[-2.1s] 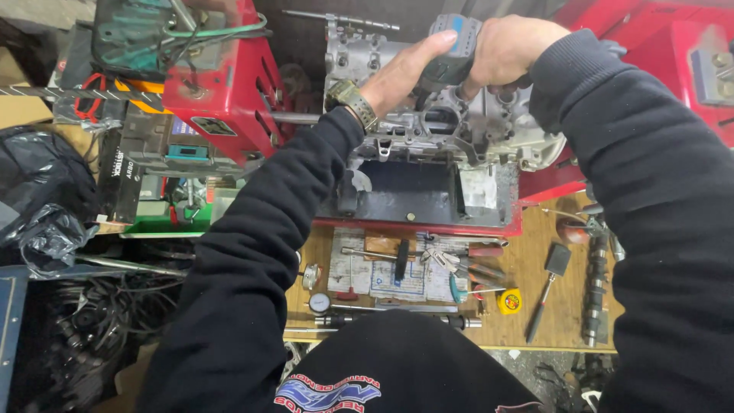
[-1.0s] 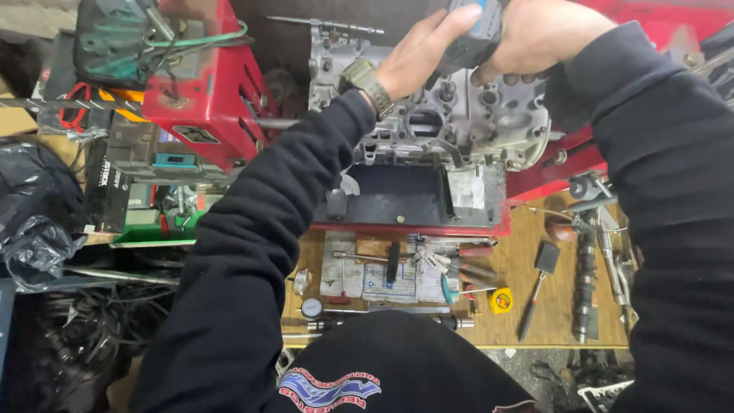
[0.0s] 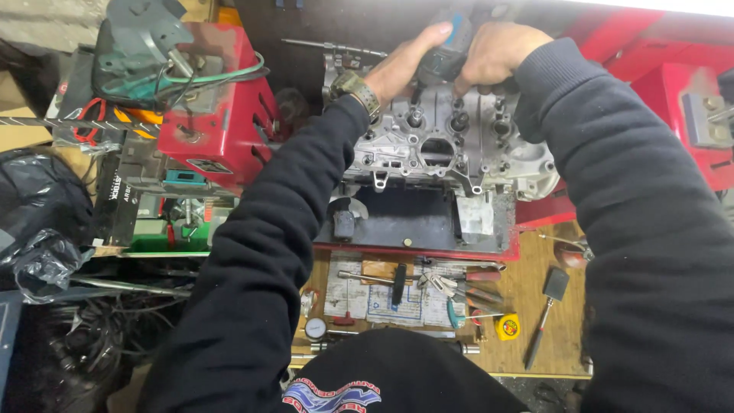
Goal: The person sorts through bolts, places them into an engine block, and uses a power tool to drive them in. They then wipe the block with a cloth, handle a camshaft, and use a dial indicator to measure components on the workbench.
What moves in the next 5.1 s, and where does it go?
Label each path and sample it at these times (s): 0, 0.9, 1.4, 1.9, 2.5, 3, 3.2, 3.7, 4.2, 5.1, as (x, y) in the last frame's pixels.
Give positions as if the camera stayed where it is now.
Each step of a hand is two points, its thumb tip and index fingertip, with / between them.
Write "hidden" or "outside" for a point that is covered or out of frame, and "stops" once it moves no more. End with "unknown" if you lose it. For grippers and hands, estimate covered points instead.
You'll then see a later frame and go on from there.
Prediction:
blue and black cordless impact driver: (446, 53) (448, 41) (441, 23) (436, 23) (444, 27) (501, 31) (501, 32) (495, 33) (499, 42) (508, 48)
left hand: (442, 30)/(459, 54) (430, 9)/(444, 7) outside outside/(440, 1) outside/(449, 7) outside/(507, 1) outside/(505, 7) (489, 1)/(507, 22) (485, 8)/(499, 12) (502, 18)/(516, 49)
right hand: (456, 97)/(485, 90) (450, 71)/(480, 27) (468, 44)/(482, 10) (458, 51)/(476, 18) (457, 56)/(478, 9) (511, 61)/(545, 10) (515, 60)/(543, 18) (511, 61)/(538, 24) (509, 70)/(536, 24) (526, 78)/(559, 17)

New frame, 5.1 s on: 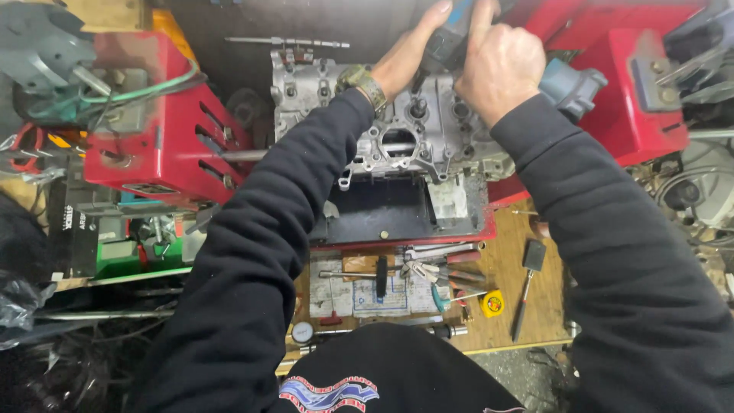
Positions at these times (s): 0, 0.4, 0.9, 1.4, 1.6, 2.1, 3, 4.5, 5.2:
blue and black cordless impact driver: (451, 40) (448, 44) (456, 47) (447, 91) (449, 99) (446, 104) (444, 110) (442, 133) (330, 122)
left hand: (438, 12)/(460, 39) (437, 13)/(458, 50) (441, 12)/(453, 14) (435, 67)/(444, 53) (440, 70)/(445, 54) (438, 75)/(460, 90) (434, 81)/(445, 83) (433, 109)/(444, 94) (307, 94)/(326, 73)
right hand: (474, 68)/(495, 4) (473, 72)/(492, 10) (460, 79)/(488, 4) (474, 110)/(472, 32) (475, 122)/(471, 42) (476, 114)/(474, 57) (468, 115)/(456, 59) (473, 147)/(464, 84) (362, 122)/(316, 71)

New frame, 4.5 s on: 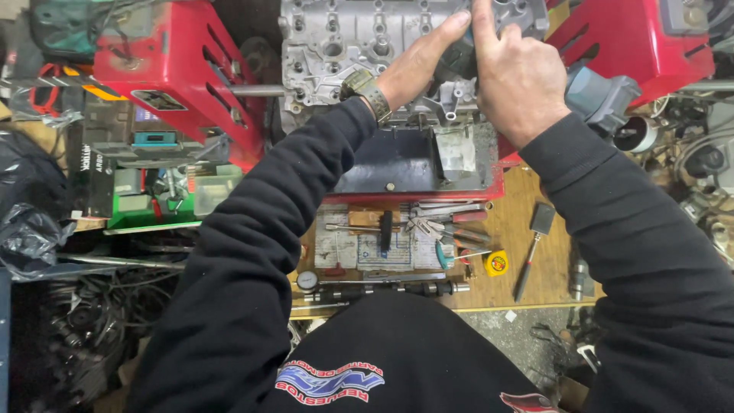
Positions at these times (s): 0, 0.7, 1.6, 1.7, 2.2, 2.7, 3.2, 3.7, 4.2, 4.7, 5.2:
blue and black cordless impact driver: (461, 56) (342, 34) (323, 52) (321, 50) (325, 47) (327, 14) (327, 8) (315, 10) (322, 17) outside (535, 13)
left hand: (453, 26)/(466, 18) (319, 0)/outside (302, 32)/(322, 7) (300, 25)/(331, 15) (305, 20)/(324, 9) outside outside outside outside outside outside
right hand: (493, 70)/outside (376, 31)/outside (357, 49)/outside (353, 46)/outside (343, 38)/outside (350, 5)/outside (356, 4)/outside outside (354, 13)/outside outside (567, 26)/outside

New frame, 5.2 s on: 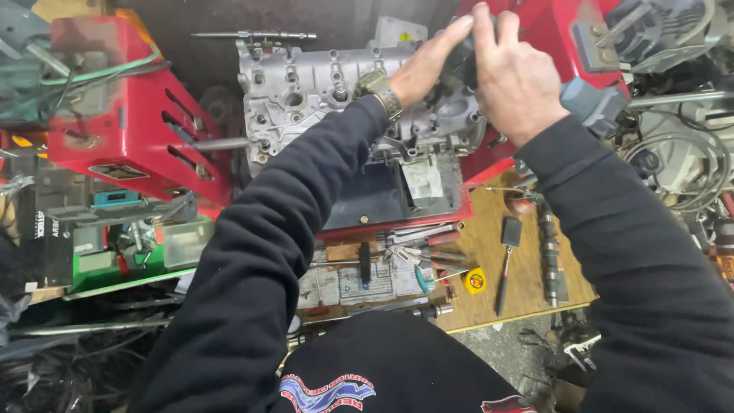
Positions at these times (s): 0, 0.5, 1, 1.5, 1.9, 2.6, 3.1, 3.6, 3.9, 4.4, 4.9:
blue and black cordless impact driver: (463, 62) (463, 61) (464, 66) (468, 79) (468, 85) (469, 84) (449, 19) (449, 14) (448, 12) (446, 14) outside
left hand: (459, 29)/(476, 19) (459, 25)/(469, 27) (458, 30)/(478, 35) (460, 48)/(474, 35) (462, 53)/(475, 49) (463, 53)/(475, 45) outside outside outside outside outside
right hand: (492, 73)/(486, 5) (494, 69)/(491, 21) (495, 78)/(492, 5) (496, 92)/(488, 25) (495, 99)/(492, 34) (494, 99)/(490, 33) (481, 35)/outside (477, 34)/outside (481, 26)/outside (480, 25)/outside (483, 4)/outside

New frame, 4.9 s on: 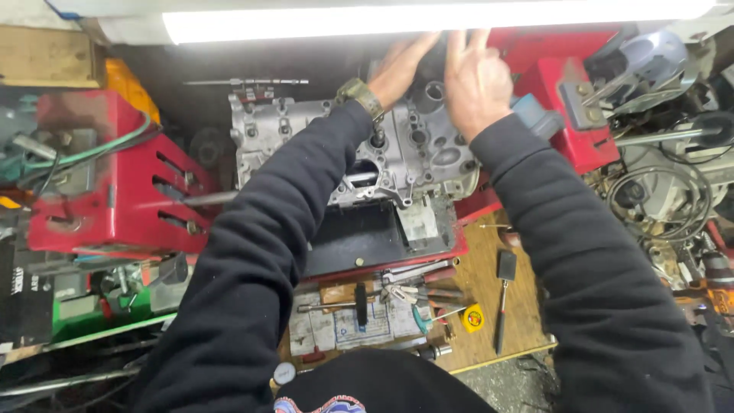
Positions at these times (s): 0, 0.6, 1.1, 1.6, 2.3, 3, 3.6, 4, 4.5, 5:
blue and black cordless impact driver: (436, 59) (433, 54) (429, 57) (422, 57) (233, 71) (244, 73) (248, 77) (254, 84) (253, 92) (254, 85)
left hand: (431, 31)/(440, 27) (427, 31)/(441, 33) (422, 33)/(436, 41) (418, 27)/(427, 16) (206, 48)/(231, 35) (212, 43)/(249, 40) (218, 48)/(256, 50) (223, 48)/(248, 40) (224, 60)/(251, 50) (231, 61)/(273, 79)
right hand: (465, 65)/(467, 26) (462, 62)/(462, 41) (458, 68)/(458, 47) (437, 80)/(450, 24) (269, 76)/(225, 27) (278, 70)/(251, 37) (276, 70)/(247, 39) (288, 100)/(239, 40) (283, 92)/(243, 50) (282, 87)/(258, 63)

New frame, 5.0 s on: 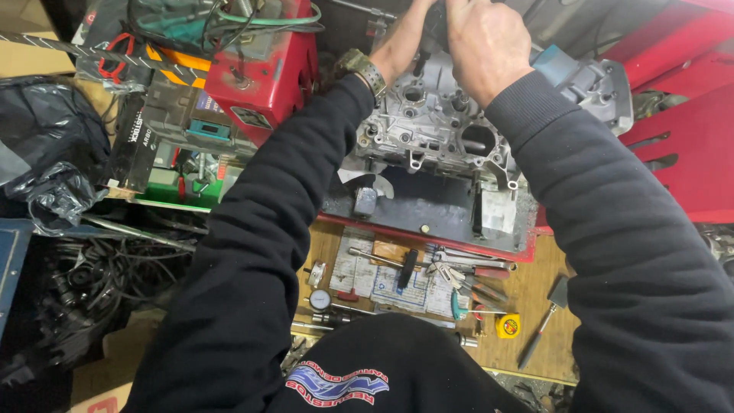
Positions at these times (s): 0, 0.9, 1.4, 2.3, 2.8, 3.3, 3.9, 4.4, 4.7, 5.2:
blue and black cordless impact driver: (436, 28) (676, 154) (673, 155) (692, 139) (697, 122) (688, 122) (723, 72) (701, 63) (689, 68) (682, 69)
left hand: outside/(446, 29) (691, 120)/(714, 116) (694, 124)/(696, 133) (709, 100)/(724, 107) (717, 84)/(716, 106) (697, 89)/(678, 94) outside (724, 26)/(714, 37) (720, 26)/(716, 35) (712, 27)/(709, 38)
right hand: (470, 39)/(463, 5) (705, 184)/outside (703, 183)/outside (721, 167)/outside (724, 152)/outside (723, 155)/(731, 143) outside outside (721, 84)/outside (720, 79)/(722, 78)

